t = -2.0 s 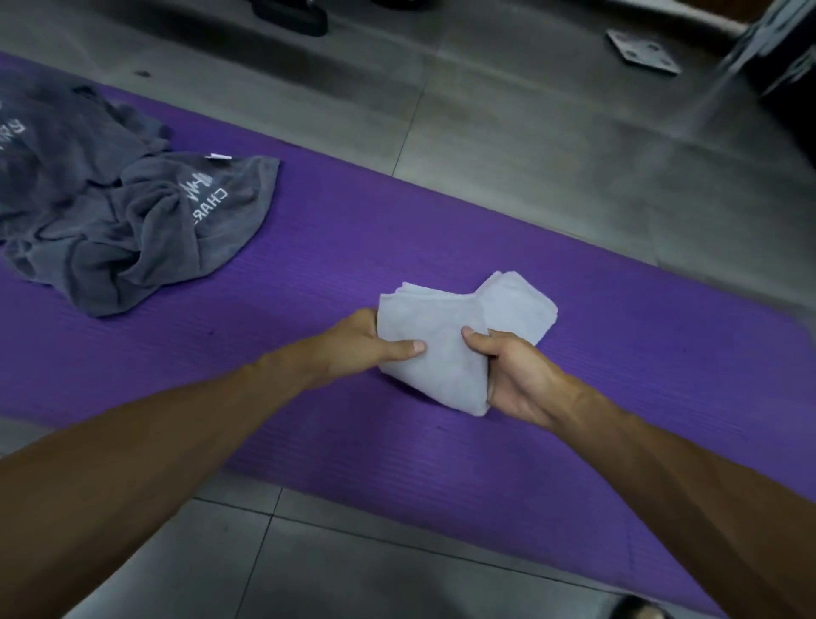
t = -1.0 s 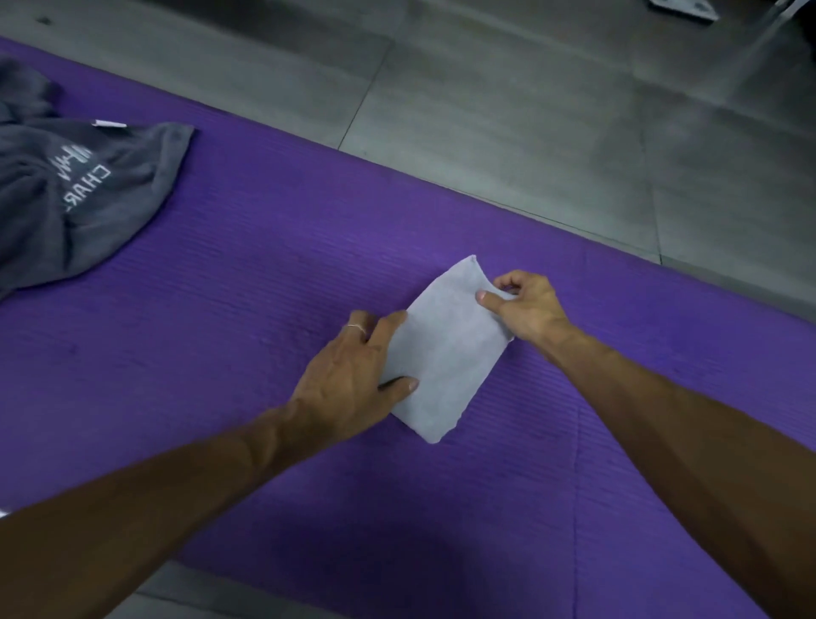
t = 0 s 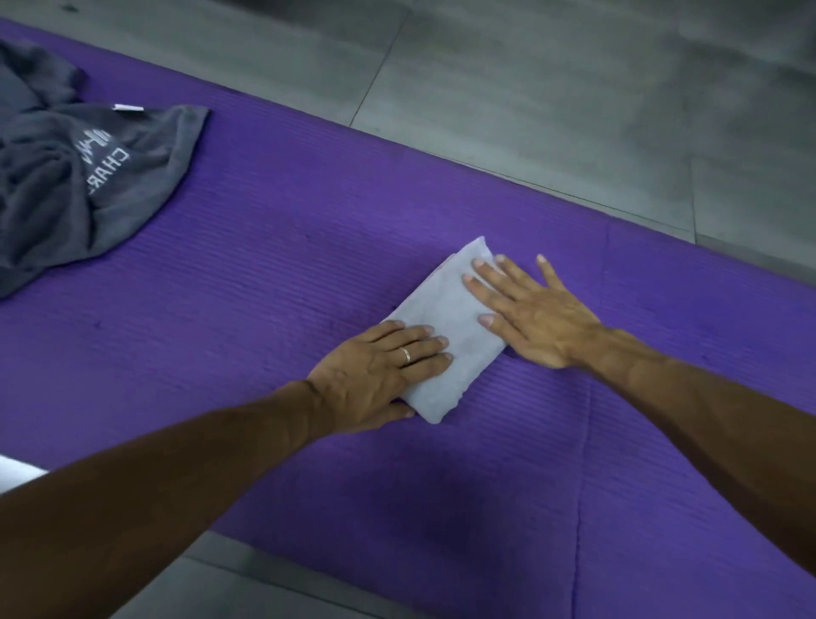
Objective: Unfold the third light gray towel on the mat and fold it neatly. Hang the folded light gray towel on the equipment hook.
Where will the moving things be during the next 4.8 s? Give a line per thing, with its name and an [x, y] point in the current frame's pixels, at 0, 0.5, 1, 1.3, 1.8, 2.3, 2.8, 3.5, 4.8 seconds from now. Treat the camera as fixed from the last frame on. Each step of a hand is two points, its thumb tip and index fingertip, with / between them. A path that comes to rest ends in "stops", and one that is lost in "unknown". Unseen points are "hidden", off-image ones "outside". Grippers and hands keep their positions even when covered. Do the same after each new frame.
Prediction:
light gray towel: [446, 328] [445, 302] [489, 272] hidden hidden hidden hidden hidden hidden
left hand: [416, 410]/[447, 353] [434, 312]/[430, 279] [385, 278]/[356, 233] unknown
right hand: [485, 314]/[468, 274] [464, 338]/[481, 290] [531, 250]/[582, 219] unknown

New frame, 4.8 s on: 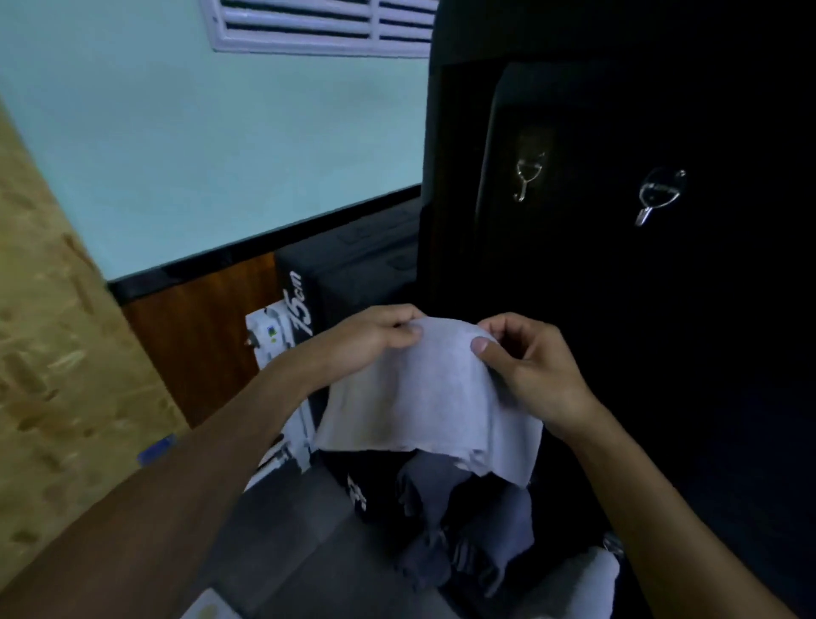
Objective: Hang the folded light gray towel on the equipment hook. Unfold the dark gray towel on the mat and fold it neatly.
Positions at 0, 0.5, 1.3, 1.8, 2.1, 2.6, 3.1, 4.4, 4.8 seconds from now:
light gray towel: [433, 393] [492, 289] [480, 279] [464, 280] [468, 278] [481, 259] [481, 259] hidden hidden
left hand: [420, 330]/[432, 336] [490, 196]/[510, 200] [510, 209]/[520, 196] [507, 225]/[516, 215] [508, 214]/[513, 200] [381, 307]/[368, 276] outside unknown
right hand: [475, 339]/[471, 343] [544, 247]/[530, 220] [515, 245]/[534, 214] [474, 225]/[525, 201] [489, 230]/[535, 206] [411, 308]/[422, 269] [401, 611]/[376, 551] unknown

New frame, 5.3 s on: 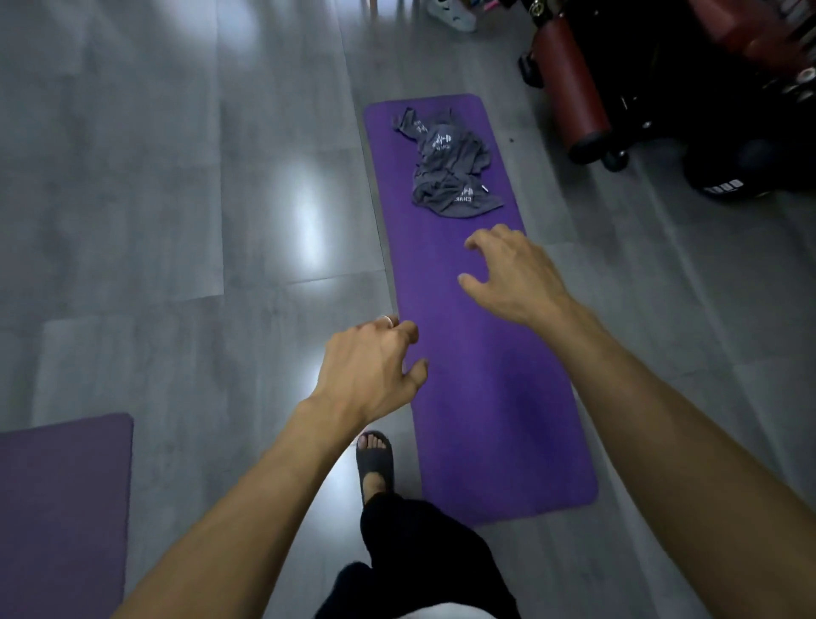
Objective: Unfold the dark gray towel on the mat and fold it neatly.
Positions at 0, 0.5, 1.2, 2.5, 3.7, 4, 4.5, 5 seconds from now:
dark gray towel with logo: [454, 195] [454, 195] [454, 195] [479, 196] [513, 194] [492, 215] [509, 294] [480, 327]
left hand: [428, 356]/[414, 335] [312, 124]/[313, 121] [400, 100]/[403, 96] [454, 189]/[468, 173] [492, 169]/[496, 164] [491, 194]/[498, 186] [482, 264]/[483, 265] [462, 302]/[470, 297]
right hand: [459, 272]/[470, 240] [377, 78]/[393, 63] [442, 92]/[452, 87] [482, 164]/[482, 167] [517, 204]/[535, 194] [489, 202]/[498, 198] [499, 290]/[499, 295] [467, 346]/[492, 349]

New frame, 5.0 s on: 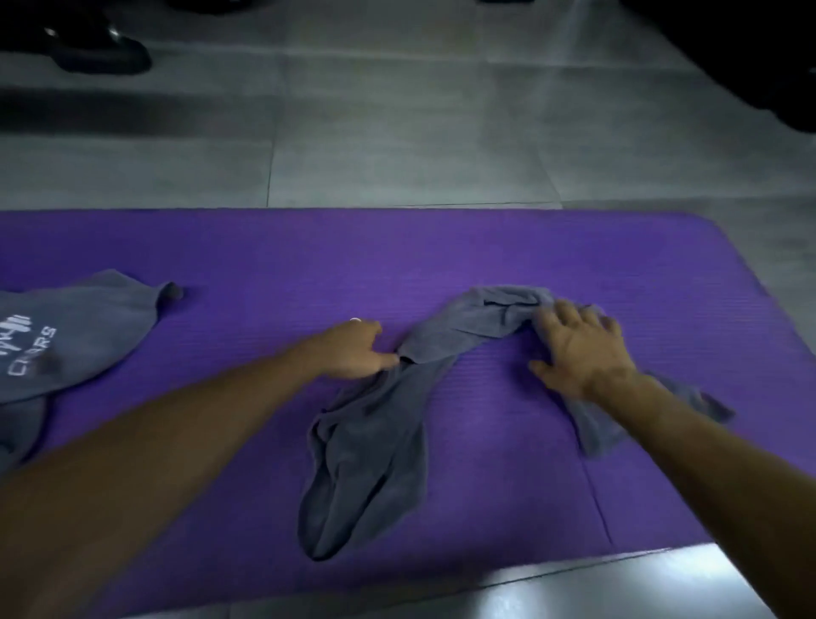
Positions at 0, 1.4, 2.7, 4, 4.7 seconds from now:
dark gray towel with logo: [453, 332] [447, 359] [309, 405] [430, 385] [470, 361]
left hand: [398, 362]/[377, 344] [315, 376]/[319, 375] [240, 399]/[221, 349] [479, 348]/[486, 302] [526, 314]/[517, 310]
right hand: [525, 365]/[537, 306] [412, 271]/[401, 272] [291, 292]/[292, 277] [562, 337]/[563, 302] [648, 321]/[654, 332]

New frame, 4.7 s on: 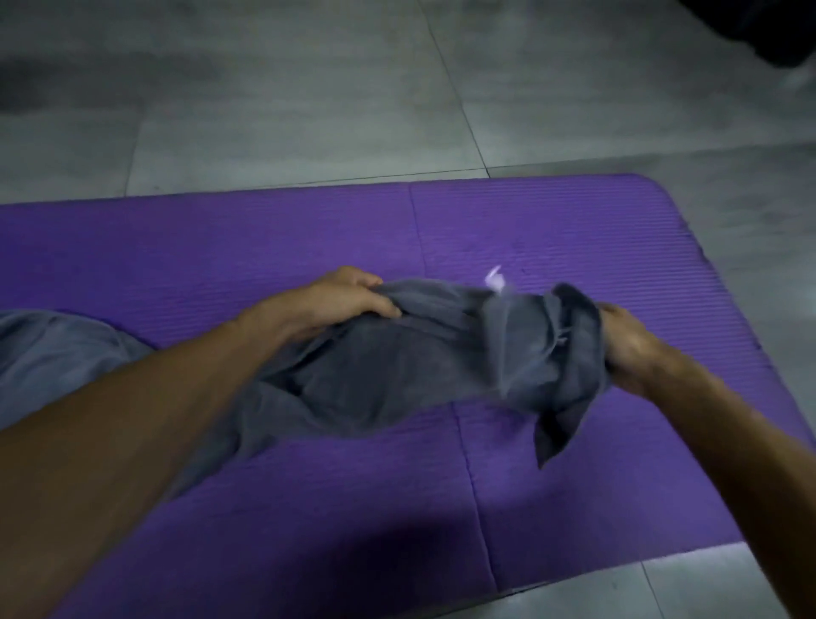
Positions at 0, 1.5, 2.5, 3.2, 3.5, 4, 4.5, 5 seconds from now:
dark gray towel with logo: [344, 376] [391, 360] [354, 385] [344, 400] [323, 416] [194, 411] [165, 473] [160, 467]
left hand: [402, 320]/[395, 315] [550, 450]/[562, 435] [175, 547]/[179, 497] [113, 564]/[100, 531] [24, 611]/[40, 593] outside outside outside
right hand: [554, 318]/[555, 333] [751, 445]/[760, 453] [295, 534]/[279, 480] [220, 541]/[229, 508] [181, 579]/[181, 593] [9, 478]/outside [68, 401]/[61, 402] [31, 385]/[26, 379]

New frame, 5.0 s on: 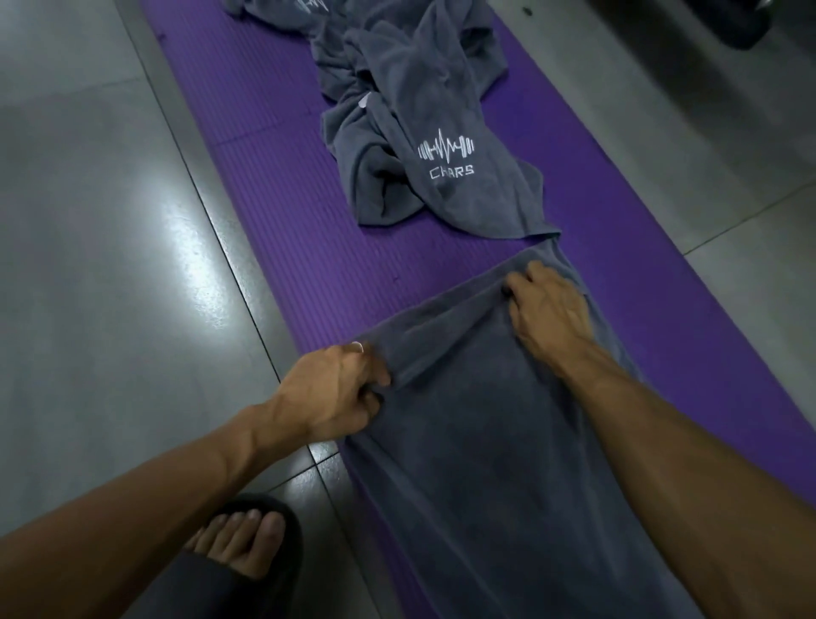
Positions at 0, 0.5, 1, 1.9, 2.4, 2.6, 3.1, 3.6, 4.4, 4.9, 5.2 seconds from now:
dark gray towel with logo: [516, 466] [511, 432] [522, 398] [497, 353] [516, 366] [514, 366] [545, 403] [576, 463] [671, 615] stops
crumpled dark gray towel with logo: [414, 121] [414, 121] [414, 121] [392, 109] [394, 129] [394, 129] [394, 129] [394, 129] hidden hidden hidden
left hand: [370, 394]/[389, 384] [381, 331]/[367, 333] [425, 344]/[414, 326] [508, 190]/[511, 162] [480, 320]/[485, 286] [474, 312]/[482, 292] [471, 359]/[476, 311] [591, 378]/[606, 333] [740, 582]/[754, 512] outside outside
right hand: [516, 301]/[515, 292] [562, 259]/[558, 261] [575, 260]/[578, 246] [580, 241]/[594, 228] [588, 228]/[584, 227] [535, 214]/[550, 204] [516, 263]/[534, 232] [657, 410]/[680, 385] outside outside outside

